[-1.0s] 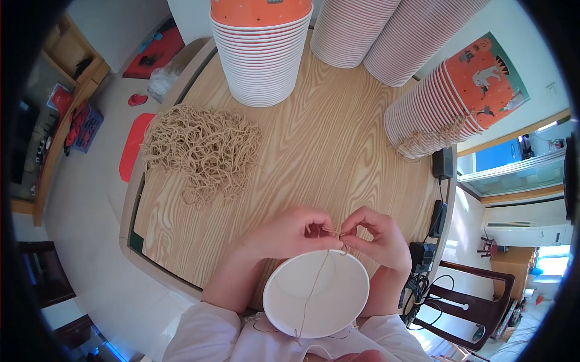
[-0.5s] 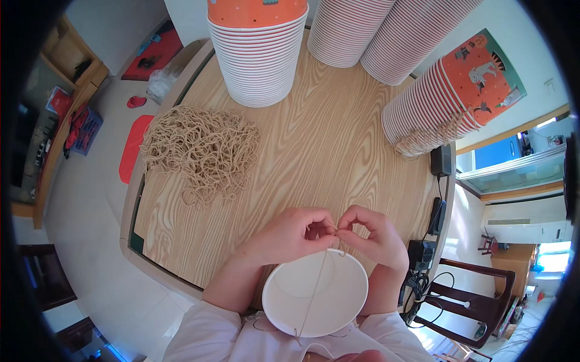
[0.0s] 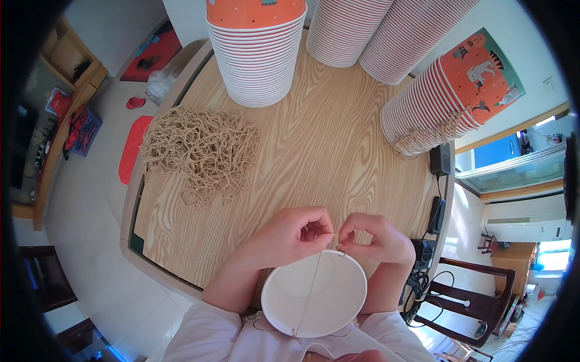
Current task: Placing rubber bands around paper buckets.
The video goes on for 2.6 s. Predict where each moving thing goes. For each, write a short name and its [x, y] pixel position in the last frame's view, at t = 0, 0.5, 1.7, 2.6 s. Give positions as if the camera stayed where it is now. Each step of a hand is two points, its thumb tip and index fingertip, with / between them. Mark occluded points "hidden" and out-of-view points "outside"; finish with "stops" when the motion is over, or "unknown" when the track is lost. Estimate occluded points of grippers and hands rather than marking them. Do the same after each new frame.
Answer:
tan twine string: [318, 262] [319, 261] [311, 257] [307, 257]
left hand: [329, 238]/[324, 236] [332, 237]/[326, 231] [323, 229]/[329, 217] [317, 230]/[327, 219]

